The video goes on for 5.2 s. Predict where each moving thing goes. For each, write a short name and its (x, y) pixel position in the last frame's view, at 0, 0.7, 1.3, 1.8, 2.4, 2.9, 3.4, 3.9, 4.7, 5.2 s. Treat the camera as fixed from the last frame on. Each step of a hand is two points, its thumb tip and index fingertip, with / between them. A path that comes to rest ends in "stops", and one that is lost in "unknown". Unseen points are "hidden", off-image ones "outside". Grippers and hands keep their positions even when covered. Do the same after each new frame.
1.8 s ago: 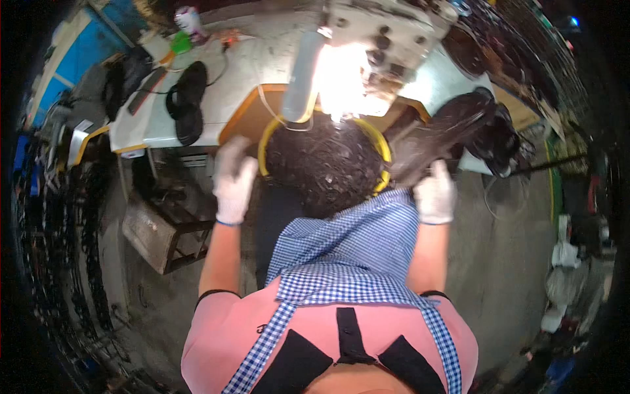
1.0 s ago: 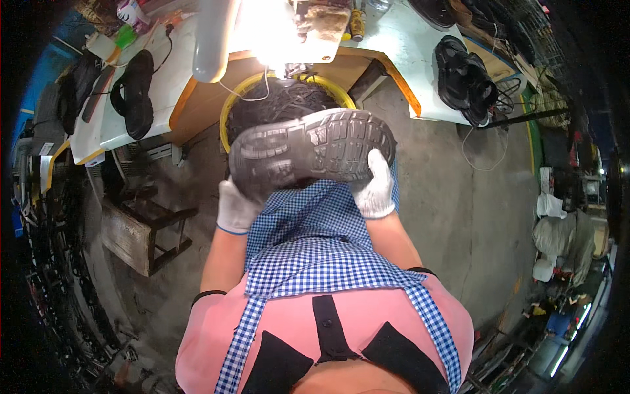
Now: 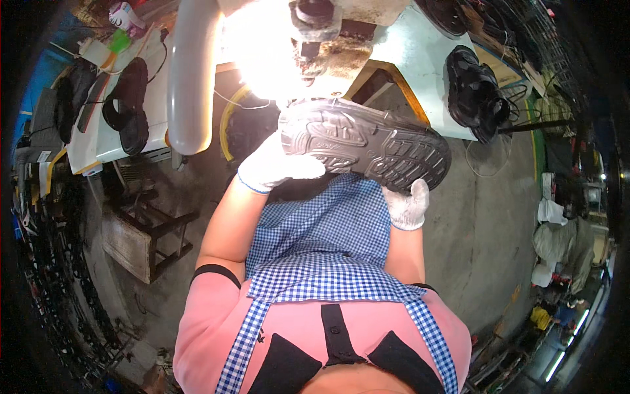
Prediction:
black sandal: (364, 144) (334, 147) (277, 150) (280, 163) (288, 174) (322, 151) (307, 143) (327, 138) (262, 145) (300, 132)
left hand: (322, 169)/(336, 113) (280, 183)/(290, 128) (201, 189)/(210, 149) (208, 173)/(226, 138) (261, 142)/(274, 126) (282, 134)/(277, 115) (281, 133)/(266, 110) (239, 140)/(234, 119) (179, 144)/(188, 128) (310, 144)/(297, 104)
right hand: (419, 182)/(411, 149) (385, 179)/(389, 149) (300, 178)/(306, 140) (297, 173)/(286, 132) (300, 162)/(329, 130) (324, 146)/(319, 111) (359, 101)/(384, 74) (405, 133)/(384, 95) (270, 169)/(276, 119) (309, 153)/(313, 123)

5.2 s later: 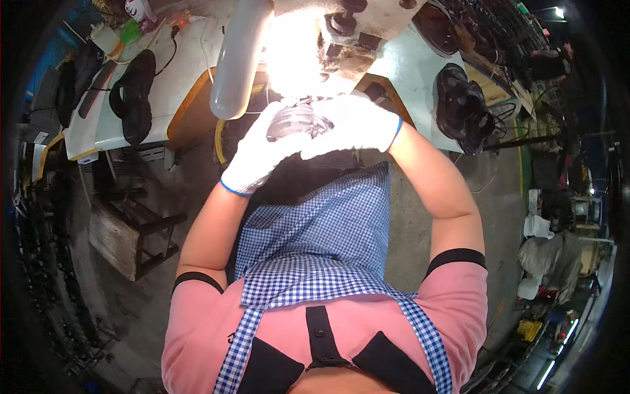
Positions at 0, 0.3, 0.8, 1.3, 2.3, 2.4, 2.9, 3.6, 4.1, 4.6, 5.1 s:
black sandal: (300, 126) (322, 134) (334, 174) (153, 125) (178, 73) stops
black sandal: (453, 101) (453, 101) (453, 101) (456, 90) (360, 139) (343, 153) (324, 166) (360, 139) (358, 144) (315, 132) (262, 136)
left hand: (307, 140)/(297, 105) (302, 131)/(295, 109) (291, 178)/(278, 152) (138, 154)/(123, 143) (270, 182)/(271, 159) (289, 199)/(299, 171) (249, 170)/(263, 148) (334, 164)/(348, 118) (305, 165)/(329, 109) (249, 161)/(258, 114) (203, 167)/(211, 127)
right hand: (306, 149)/(310, 123) (360, 161)/(370, 136) (393, 166)/(391, 157) (438, 97)/(458, 98) (358, 172)/(347, 160) (333, 185)/(321, 168) (366, 181)/(363, 161) (405, 164)/(393, 140) (395, 178)/(405, 145) (345, 162)/(349, 133) (276, 163)/(274, 130)

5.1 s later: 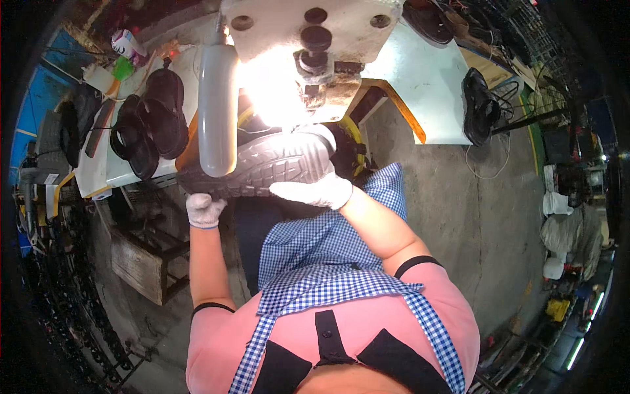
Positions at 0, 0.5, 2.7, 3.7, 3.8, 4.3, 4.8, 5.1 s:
black sandal: (261, 164) (283, 173) (286, 162) (326, 156) (329, 159) (369, 168) (420, 72) (410, 73)
black sandal: (479, 106) (479, 106) (479, 106) (479, 106) (479, 106) (479, 106) (474, 94) (485, 116)
left hand: (206, 200)/(209, 157) (216, 179)/(230, 148) (189, 157)/(198, 142) (306, 159)/(295, 131) (298, 162)/(292, 138) (318, 182)/(316, 160) (394, 103)/(414, 85) (391, 136)/(395, 106)
right hand: (278, 190)/(271, 157) (302, 192)/(289, 167) (292, 183)/(298, 148) (372, 160)/(378, 128) (396, 162)/(396, 146) (427, 157)/(418, 143) (458, 94)/(464, 98) (481, 134)/(479, 128)

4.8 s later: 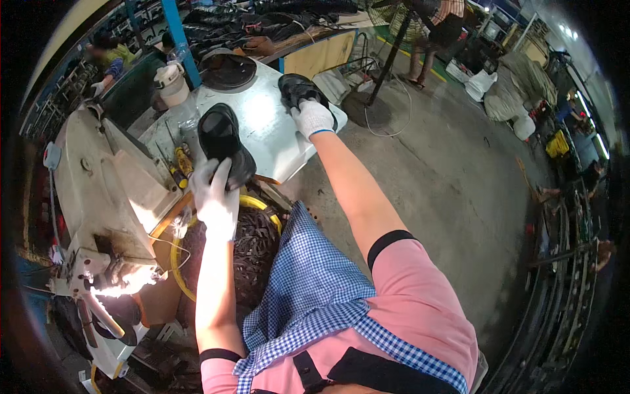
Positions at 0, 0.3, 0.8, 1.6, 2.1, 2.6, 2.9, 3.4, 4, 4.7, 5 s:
black sandal: (303, 98) (308, 116) (238, 271) (228, 243) (218, 267) (193, 294) (196, 295) (205, 296) (207, 272) stops
left hand: (229, 185)/(224, 163) (252, 206)/(236, 183) (207, 309)/(201, 285) (209, 293)/(191, 251) (194, 315)/(183, 278) (182, 341)/(169, 314) (166, 334)/(166, 308) (174, 296)/(175, 280) (185, 278)/(176, 265) (163, 303)/(157, 291) (162, 300)/(158, 289)
right hand: (291, 112)/(302, 107) (318, 133)/(317, 127) (289, 282)/(259, 242) (281, 225)/(264, 211) (270, 253)/(254, 228) (213, 296)/(195, 267) (204, 297)/(189, 280) (202, 287)/(195, 258) (198, 266)/(182, 256) (242, 204)/(215, 196) (224, 266)/(205, 230)

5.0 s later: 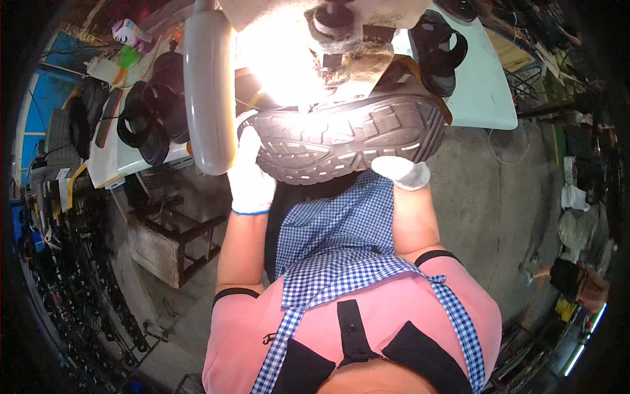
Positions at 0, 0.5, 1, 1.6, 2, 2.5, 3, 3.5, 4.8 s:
black sandal: (340, 138) (344, 137) (316, 138) (291, 140) (305, 143) (275, 148) (315, 140) (350, 131) (452, 68)
left hand: (247, 130)/(249, 115) (248, 123)/(258, 108) (216, 119)/(228, 101) (207, 154)/(214, 133) (232, 162)/(219, 131) (203, 159)/(202, 137) (284, 150)/(274, 110) (324, 137)/(312, 110) (272, 184)/(270, 169)
right hand: (368, 147)/(372, 98) (360, 166)/(362, 109) (314, 164)/(318, 121) (302, 166)/(300, 127) (330, 154)/(334, 108) (286, 166)/(289, 127) (320, 157)/(322, 129) (397, 145)/(402, 125) (465, 79)/(471, 78)

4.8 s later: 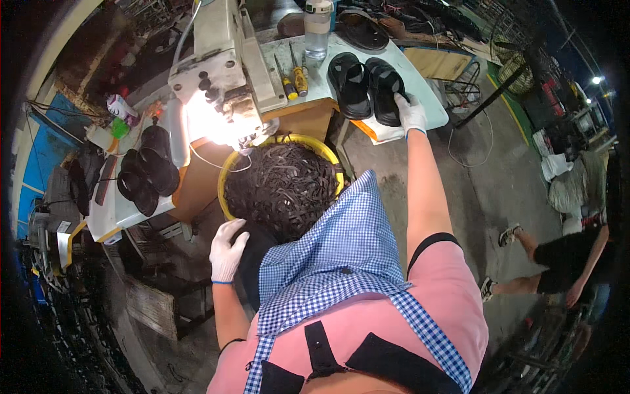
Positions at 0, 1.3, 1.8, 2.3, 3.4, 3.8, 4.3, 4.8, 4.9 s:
black sandal: (159, 161) (130, 163) (40, 221) (88, 356) hidden hidden hidden hidden hidden
black sandal: (136, 183) (116, 184) (56, 249) (106, 366) hidden hidden hidden hidden hidden
black sandal: (349, 85) (334, 82) (326, 185) (168, 282) (91, 362) hidden hidden hidden hidden
black sandal: (386, 91) (373, 83) (354, 160) (181, 246) (81, 346) hidden hidden hidden hidden
left hand: (245, 237)/(241, 225) (143, 201)/(134, 212) (70, 277)/(71, 253) (125, 367)/(113, 359) unknown
right hand: (399, 96)/(406, 92) (360, 87)/(374, 89) (362, 189)/(374, 189) (190, 259)/(195, 247) (90, 342)/(86, 339) unknown

